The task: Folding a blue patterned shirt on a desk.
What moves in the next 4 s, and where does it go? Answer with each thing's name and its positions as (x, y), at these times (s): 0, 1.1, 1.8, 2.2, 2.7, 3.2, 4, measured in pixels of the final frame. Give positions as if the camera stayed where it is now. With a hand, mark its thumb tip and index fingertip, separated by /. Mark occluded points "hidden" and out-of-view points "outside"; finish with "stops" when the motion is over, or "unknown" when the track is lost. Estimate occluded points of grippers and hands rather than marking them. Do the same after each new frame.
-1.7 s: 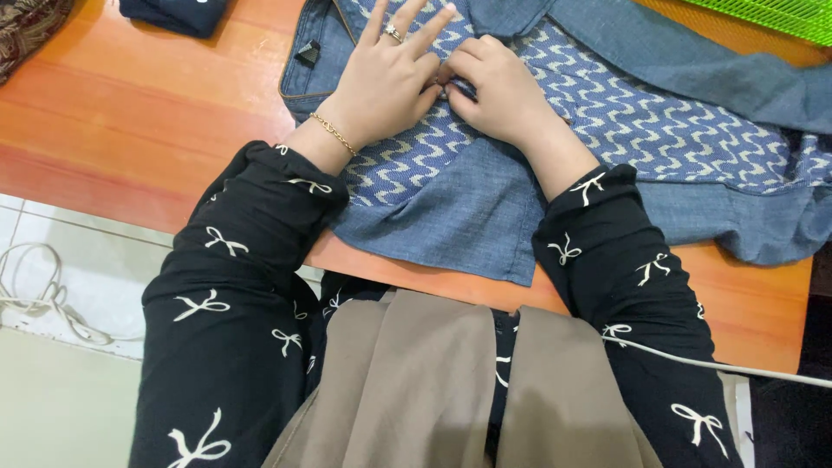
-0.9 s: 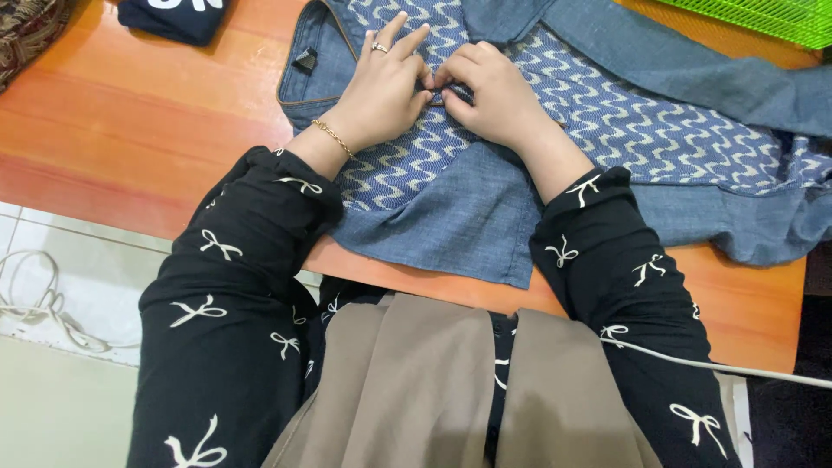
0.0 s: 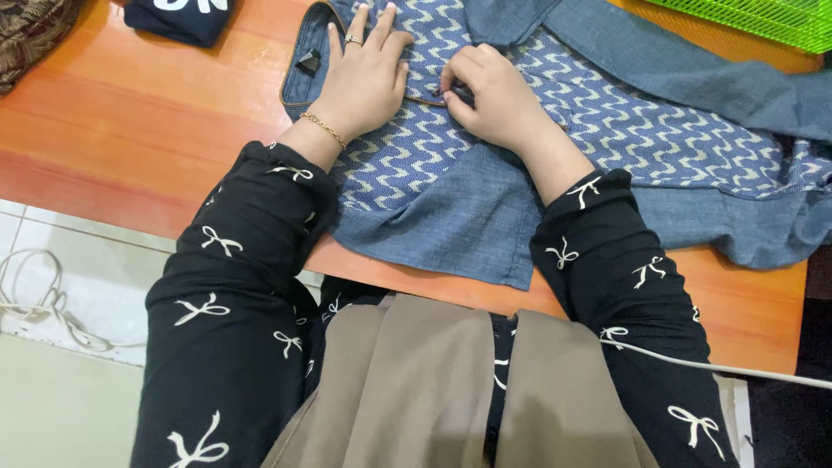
left hand: (402, 66)/(406, 38) (379, 62)/(394, 29) (380, 59)/(395, 28) unknown
right hand: (447, 95)/(446, 86) (444, 87)/(439, 79) (439, 82)/(446, 79) (447, 83)/(440, 81) (437, 82)/(445, 78) (442, 87)/(442, 78) (444, 76)/(444, 70)

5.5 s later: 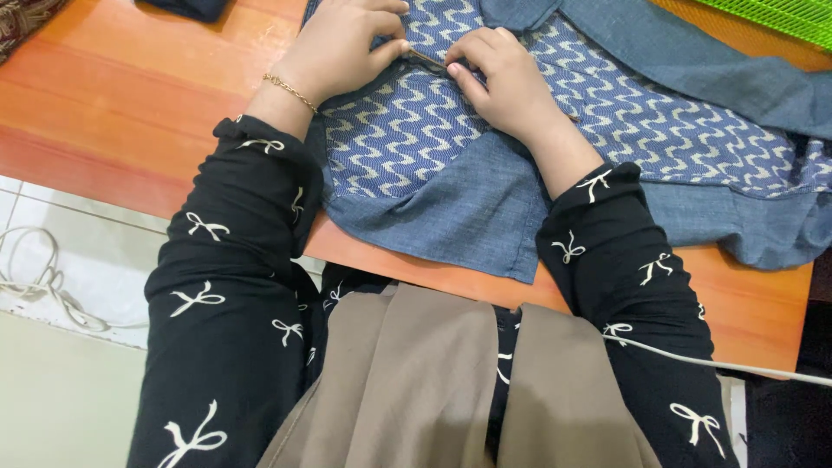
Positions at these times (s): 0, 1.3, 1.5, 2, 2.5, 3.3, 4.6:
left hand: (401, 47)/(396, 37) (400, 57)/(429, 65) (401, 57)/(429, 66) (405, 72)/(424, 81) (412, 74)/(424, 71) (418, 79)/(446, 63) (430, 70)/(444, 69)
right hand: (451, 70)/(451, 62) (449, 68)/(455, 63) (450, 70)/(455, 63) (495, 118)/(480, 88) (600, 136)/(600, 94) stops

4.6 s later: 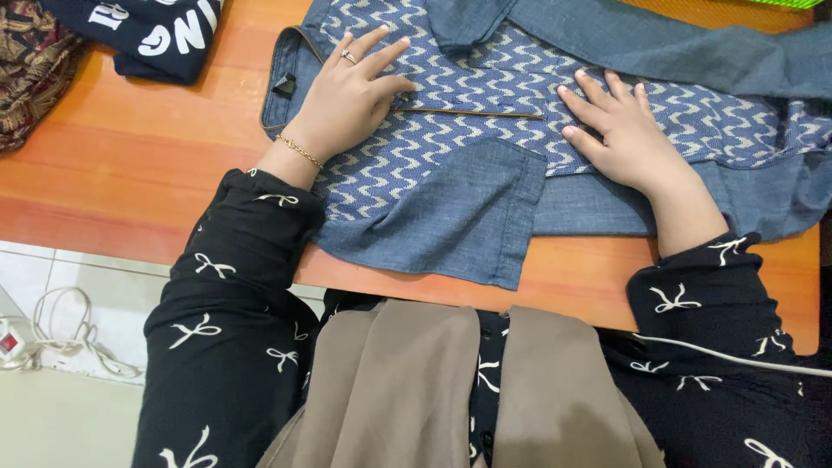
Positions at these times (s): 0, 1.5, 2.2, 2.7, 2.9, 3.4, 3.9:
blue patterned shirt: (543, 121) (544, 121) (546, 126) (528, 113) (504, 93) (510, 111) (509, 93)
left hand: (390, 94)/(403, 91) (399, 102)/(400, 93) (399, 103)/(397, 103) (395, 112)/(387, 62) (368, 74)/(368, 31) (411, 229)/(422, 173) (301, 165)/(332, 142)
right hand: (566, 133)/(560, 91) (566, 133)/(558, 93) (568, 138)/(561, 96) (544, 136)/(547, 83) (513, 120)/(525, 64) (659, 180)/(677, 142) (730, 184)/(729, 170)

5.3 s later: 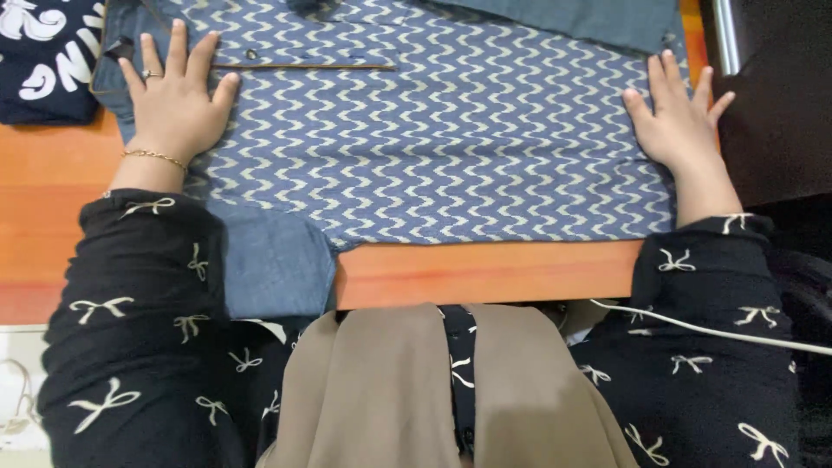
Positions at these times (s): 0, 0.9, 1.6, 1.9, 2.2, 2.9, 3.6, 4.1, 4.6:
left hand: (235, 78)/(213, 32) (394, 105)/(391, 53) stops
right hand: (626, 93)/(654, 57) (620, 62)/(643, 33) (553, 93)/(577, 55) (552, 105)/(576, 56) (553, 102)/(577, 53) (555, 103)/(582, 53) (554, 102)/(582, 52) (554, 101)/(582, 51) (470, 118)/(479, 68)

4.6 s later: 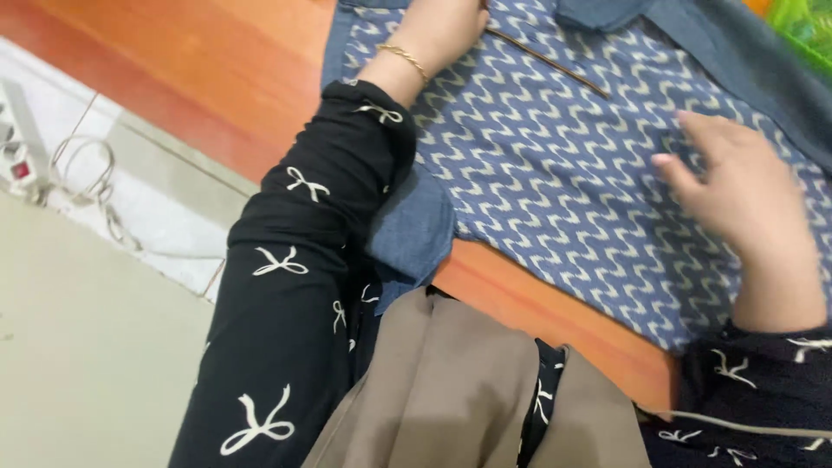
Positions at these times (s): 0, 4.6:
right hand: (666, 161)/(700, 117) (692, 94)/(714, 64)

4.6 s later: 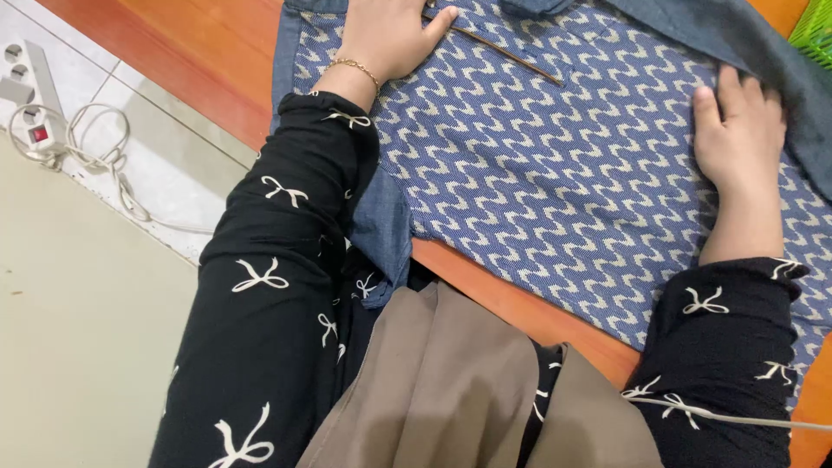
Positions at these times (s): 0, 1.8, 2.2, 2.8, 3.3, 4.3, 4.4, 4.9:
blue patterned shirt: (559, 97) (601, 111) (586, 102) (584, 103) (594, 98) (594, 75) stops
left hand: (453, 11)/(432, 1) (496, 19)/(465, 16) (484, 11)/outside (480, 14)/outside (479, 14)/outside (484, 3)/outside (484, 3)/outside outside
right hand: (696, 97)/(720, 65) outside (811, 128)/outside outside (795, 190)/outside (794, 170)/outside (788, 174)/outside (782, 163)/outside

